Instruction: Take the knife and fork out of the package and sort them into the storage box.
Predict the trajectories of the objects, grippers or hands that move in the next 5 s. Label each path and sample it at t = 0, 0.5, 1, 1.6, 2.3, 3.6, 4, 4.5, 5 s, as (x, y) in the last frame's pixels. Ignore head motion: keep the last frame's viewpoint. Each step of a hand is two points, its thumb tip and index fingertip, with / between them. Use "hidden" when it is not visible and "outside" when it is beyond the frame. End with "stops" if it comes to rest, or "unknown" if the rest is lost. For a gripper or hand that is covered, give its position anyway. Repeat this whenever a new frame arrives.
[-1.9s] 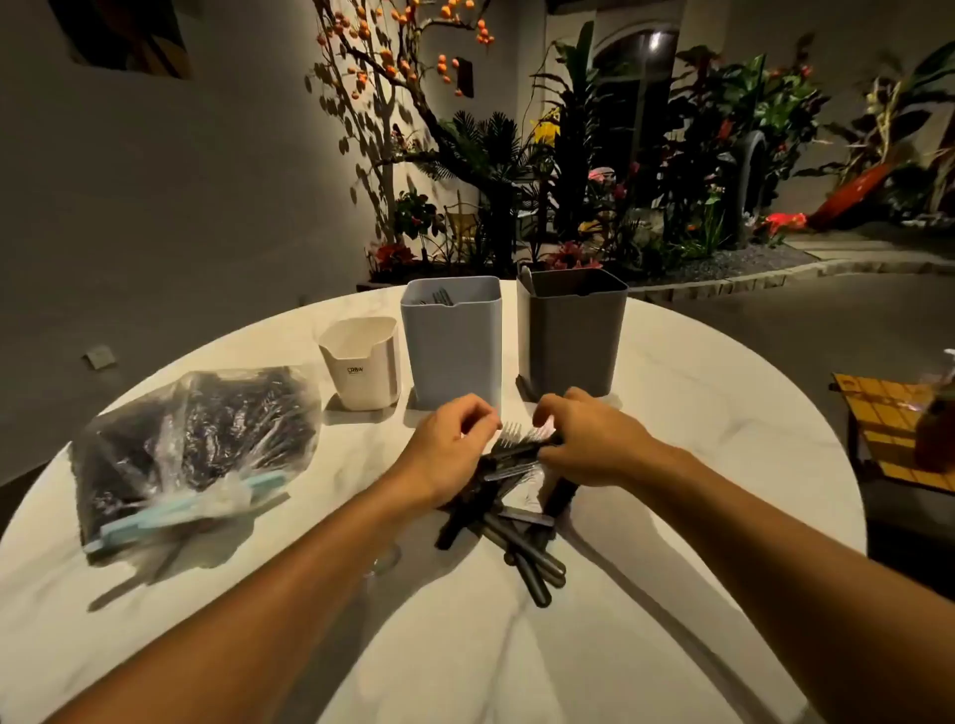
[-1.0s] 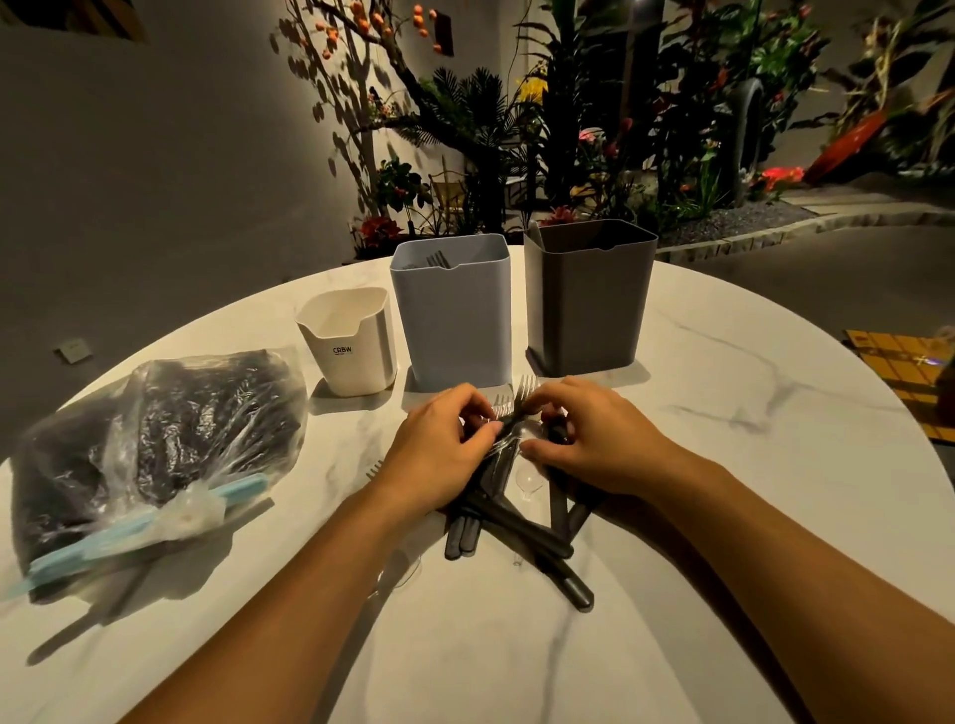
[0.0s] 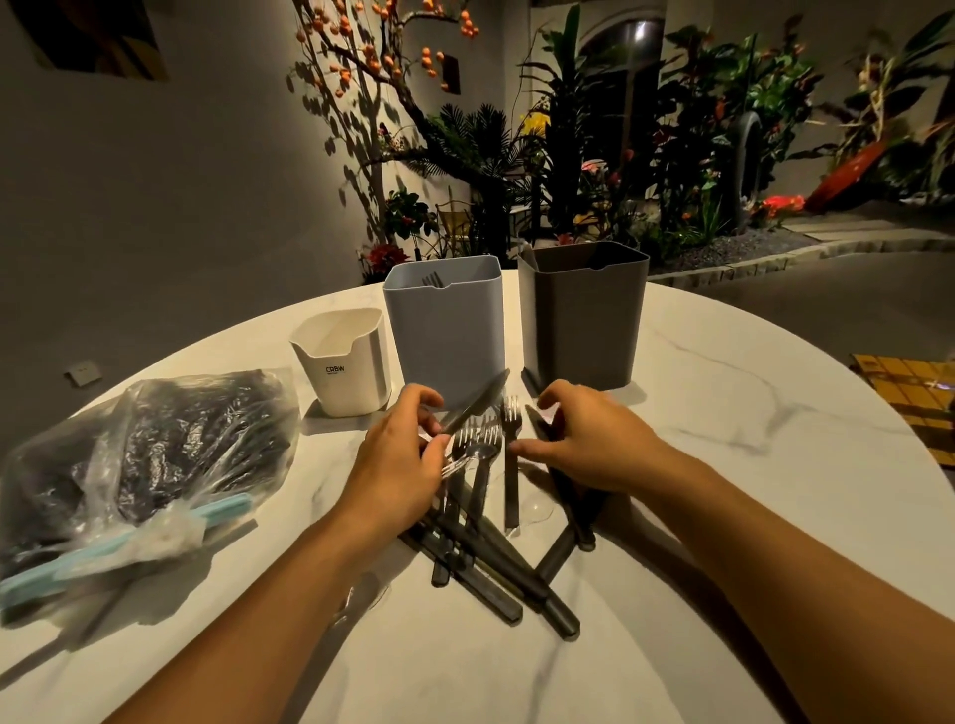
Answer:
black plastic fork: hidden (579, 475) (565, 446) (511, 372) (483, 375) (456, 370) (478, 390) (439, 360) (478, 278)
black plastic knife: (561, 475) (538, 453) (577, 475) (547, 393) (498, 359) (482, 383) (499, 407) (506, 378) (511, 288)
left hand: (444, 432)/(445, 398) (459, 428)/(466, 417) (440, 421)/(449, 425) (506, 396)/(528, 411) (483, 402)/(504, 413) (453, 370)/(493, 393) (476, 385)/(516, 402) (443, 362)/(482, 372) (501, 280)/(526, 298)
right hand: (503, 439)/(533, 407) (509, 437)/(534, 411) (522, 416)/(528, 390) (501, 318)/(494, 328) (522, 335)/(498, 336) (489, 365)/(473, 356) (496, 361)/(485, 341) (492, 330)/(484, 333) (508, 240)/(495, 226)

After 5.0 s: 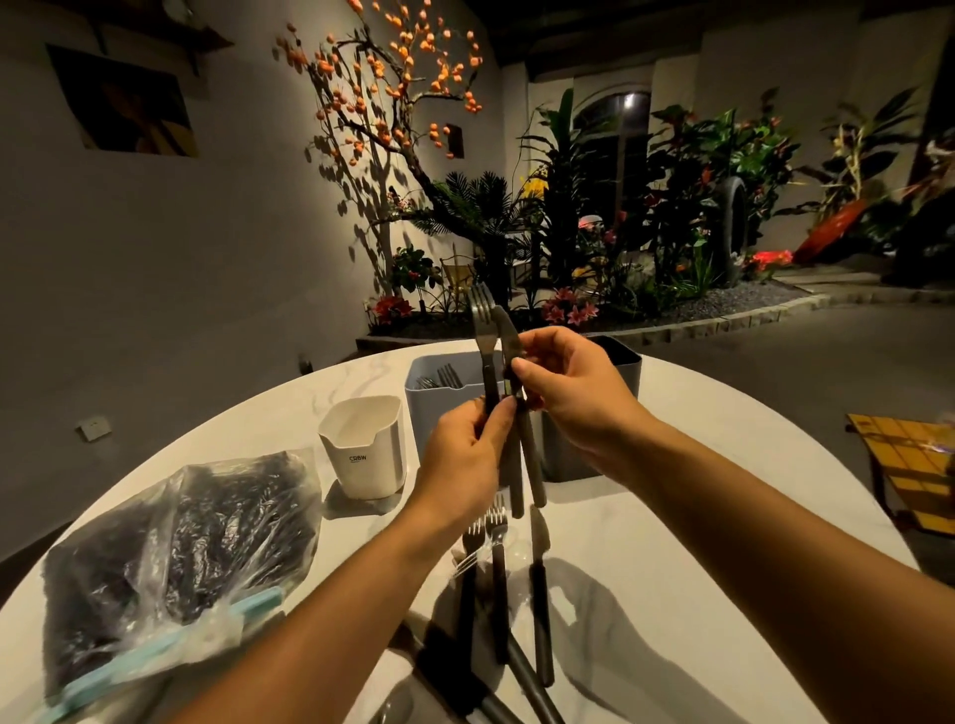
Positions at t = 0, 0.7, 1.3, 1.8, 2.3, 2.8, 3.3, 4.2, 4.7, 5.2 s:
black plastic fork: (492, 391) (538, 275) (527, 303) (482, 321) (446, 376) hidden hidden hidden hidden hidden
black plastic knife: (522, 406) (594, 261) (558, 354) hidden hidden hidden hidden hidden hidden hidden
black plastic fork: hidden hidden hidden (467, 572) (467, 572) (467, 572) (467, 572) (453, 562) (459, 540) (465, 523)
black plastic fork: (500, 582) (500, 582) (500, 582) (500, 582) (500, 582) (500, 582) (500, 582) (477, 554) (471, 533) (484, 518)
black plastic knife: (519, 664) (519, 664) (519, 664) (519, 664) (519, 664) (519, 664) (519, 664) (519, 664) (526, 637) outside
clear plastic spoon: (475, 558) (475, 558) (475, 558) (475, 558) (475, 558) (475, 558) (475, 558) (471, 534) (469, 522) hidden
left hand: (512, 395)/(534, 410) (538, 300)/(564, 305) (510, 305)/(539, 336) (479, 328)/(490, 317) (393, 356)/(421, 330) (454, 454)/(473, 444) (514, 555)/(473, 522) (477, 544)/(454, 547) (465, 511)/(452, 511) (491, 514)/(471, 488)
right hand: (518, 360)/(507, 347) (611, 227)/(604, 211) (540, 260)/(544, 275) (498, 279)/(492, 255) (487, 348)/(470, 331) (492, 473)/(495, 472) (507, 539)/(501, 513) (494, 514)/(492, 504) (478, 505)/(477, 511) (477, 475)/(472, 495)

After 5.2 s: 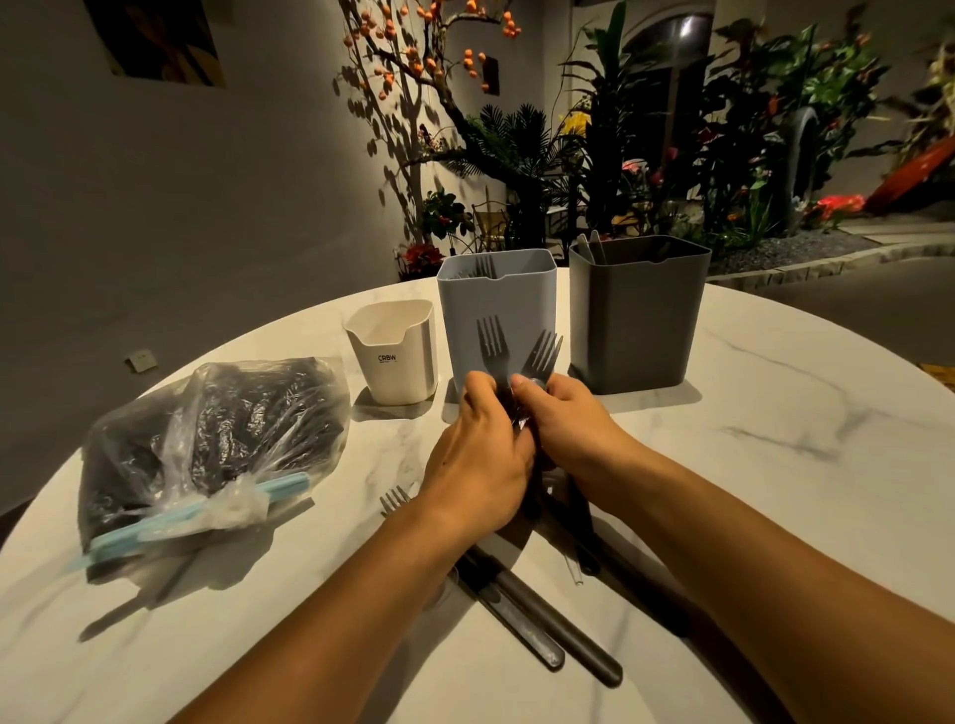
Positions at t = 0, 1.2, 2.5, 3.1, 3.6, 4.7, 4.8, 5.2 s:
black plastic fork: (503, 403) (499, 385) (475, 383) (470, 385) (510, 411) (502, 384) (503, 379) (498, 294)
black plastic fork: (522, 411) (518, 389) (503, 383) (481, 381) (516, 411) (508, 386) (507, 381) (502, 297)
clear plastic spoon: hidden hidden (509, 403) (516, 416) hidden (482, 357) (488, 346) (478, 251)
left hand: (530, 411)/(508, 384) (509, 381)/(530, 415) (489, 375)/(517, 392) (480, 382)/(474, 361) (528, 406)/(543, 398) (505, 358)/(533, 377) (506, 348)/(539, 369) (496, 260)/(527, 284)
right hand: (515, 371)/(508, 395) (517, 356)/(514, 375) (515, 385)/(514, 360) (531, 361)/(532, 353) (529, 349)/(517, 347) (527, 318)/(517, 309) (525, 308)/(514, 290) (507, 220)/(502, 207)

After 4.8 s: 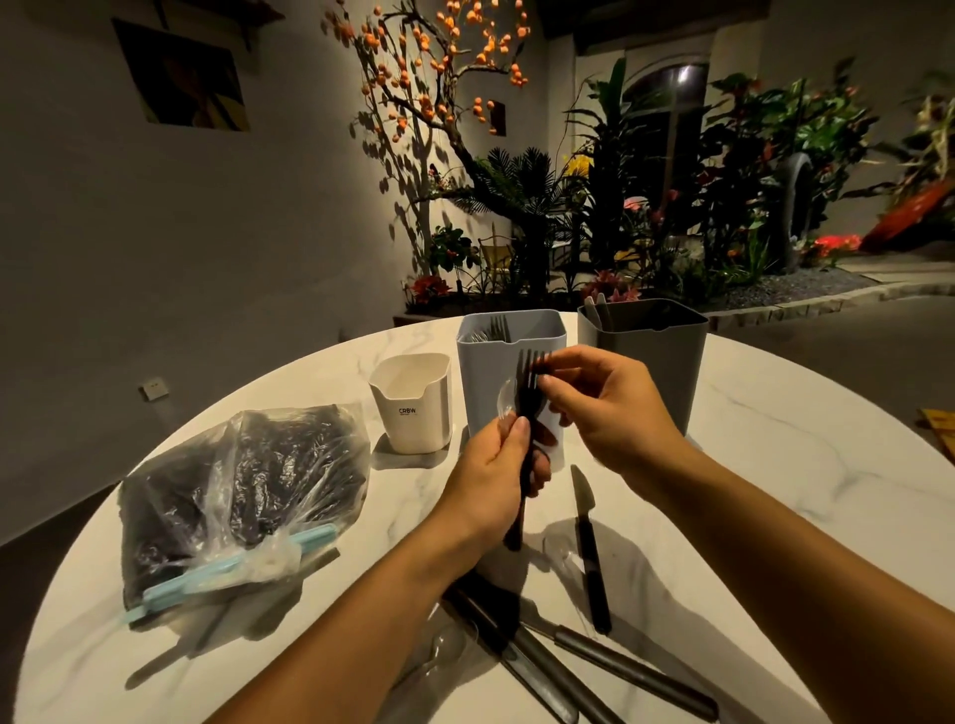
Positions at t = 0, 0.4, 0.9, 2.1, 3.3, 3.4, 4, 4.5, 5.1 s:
black plastic fork: (522, 445) (518, 369) (539, 235) hidden hidden (491, 322) hidden hidden hidden
black plastic fork: (525, 445) (522, 369) (542, 235) hidden hidden (499, 320) hidden hidden hidden
black plastic fork: (492, 639) (492, 639) (492, 639) (492, 639) (492, 639) (492, 639) (492, 639) (532, 551) (514, 517)
black plastic knife: (542, 661) (542, 661) (542, 661) (542, 661) (542, 661) (542, 661) (542, 661) (556, 552) (522, 516)
black plastic knife: (594, 652) (594, 652) (594, 652) (594, 652) (594, 652) (594, 652) (594, 652) (589, 585) (556, 565)
clear plastic spoon: (509, 415) (503, 335) hidden (402, 340) hidden hidden hidden hidden hidden
left hand: (524, 412)/(554, 432) (516, 334)/(543, 356) (455, 256)/(480, 286) (388, 332)/(400, 323) (439, 376)/(455, 366) (460, 393)/(473, 385) (462, 596)/(472, 542) (468, 534)/(468, 492) (453, 503)/(477, 468)
right hand: (541, 377)/(531, 361) (526, 300)/(522, 288) (561, 164)/(554, 148) (405, 322)/(396, 320) (464, 374)/(455, 370) (475, 391)/(471, 388) (478, 656)/(503, 575) (493, 551)/(494, 527) (465, 540)/(464, 504)

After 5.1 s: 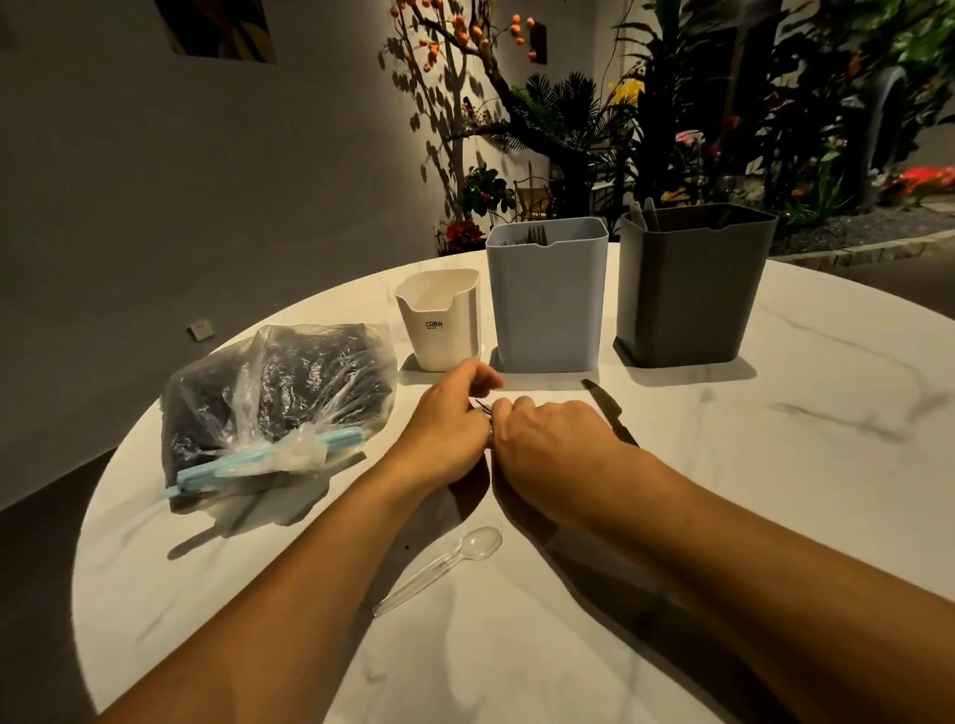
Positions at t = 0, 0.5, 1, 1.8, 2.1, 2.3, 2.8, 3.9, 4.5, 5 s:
black plastic fork: (543, 431) (527, 397) (525, 390) (546, 334) (546, 334) (558, 325) (512, 374) (522, 326) (568, 256) (648, 138)
black plastic knife: (551, 440) (520, 405) (498, 403) (518, 441) (512, 435) (496, 427) (481, 406) (532, 318) (582, 239) (703, 89)
black plastic knife: (586, 471) (553, 449) (577, 471) (542, 433) (532, 434) (514, 418) (485, 405) (539, 317) (588, 240) (680, 108)
left hand: (479, 415)/(505, 381) (475, 338)/(512, 343) (448, 348)/(486, 344) (521, 354)/(565, 362) (525, 349)/(563, 370) (499, 343)/(531, 364) (510, 307)/(522, 337) (535, 239)/(577, 282) (600, 163)/(623, 196) (661, 62)/(703, 79)
right hand: (491, 449)/(491, 416) (497, 355)/(468, 369) (499, 348)/(472, 386) (552, 291)/(504, 286) (551, 294)/(515, 295) (562, 296)/(529, 294) (484, 374)/(481, 358) (565, 211)/(564, 218) (614, 114)/(603, 122) outside

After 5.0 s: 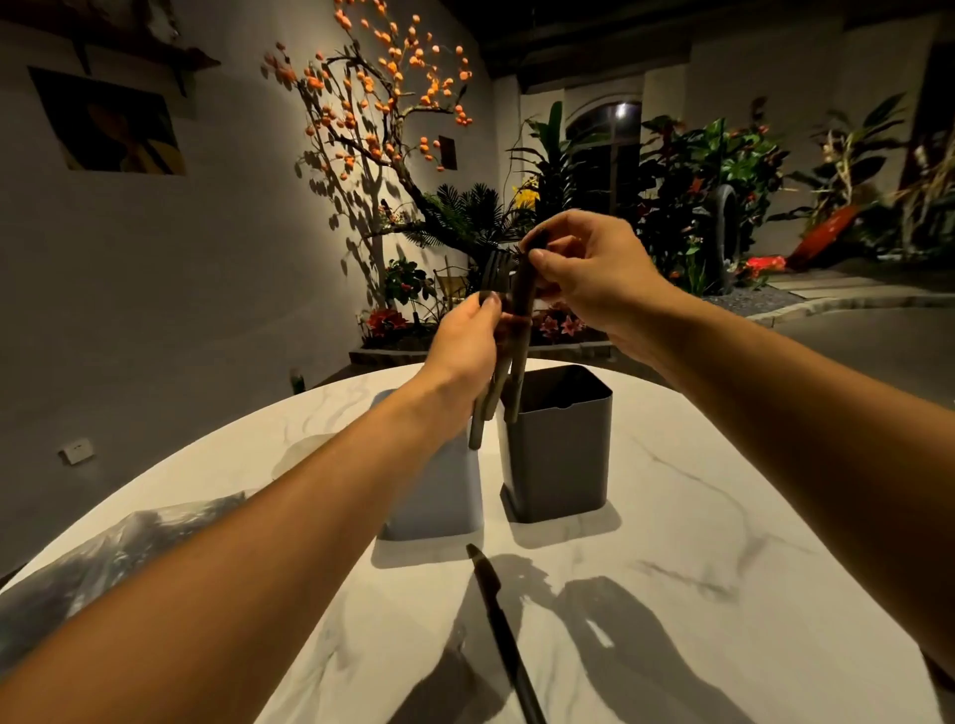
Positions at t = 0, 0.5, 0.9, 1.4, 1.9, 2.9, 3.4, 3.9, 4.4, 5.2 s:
black plastic fork: (488, 351) (499, 380) (476, 365) (430, 389) (411, 416) hidden hidden hidden hidden hidden
black plastic knife: (521, 325) (543, 367) (505, 393) hidden hidden hidden hidden hidden hidden hidden
black plastic knife: (510, 328) (548, 370) hidden hidden hidden hidden hidden hidden hidden hidden
black plastic knife: (503, 634) (503, 634) (503, 634) (503, 634) (503, 634) (503, 634) (468, 637) (437, 632) (427, 587) (429, 566)
clear plastic spoon: outside outside outside outside outside outside outside outside (374, 650) (368, 630)
clear plastic spoon: (471, 671) (471, 671) (471, 671) (471, 671) (471, 671) (471, 671) (459, 682) (414, 673) (414, 638) (391, 605)
left hand: (489, 296)/(523, 309) (502, 342)/(520, 331) (473, 313)/(504, 319) (428, 349)/(440, 326) (376, 394)/(401, 366) outside/(366, 723) outside (315, 653)/(322, 681) (356, 593)/(389, 589) (369, 573)/(390, 558)
right hand: (536, 252)/(523, 240) (543, 336)/(536, 326) (485, 293)/(475, 287) (436, 344)/(423, 326) (429, 391)/(424, 387) (424, 675)/(456, 617) (466, 705)/(464, 666) (430, 686)/(442, 665) (391, 610)/(409, 606) (385, 573)/(385, 590)

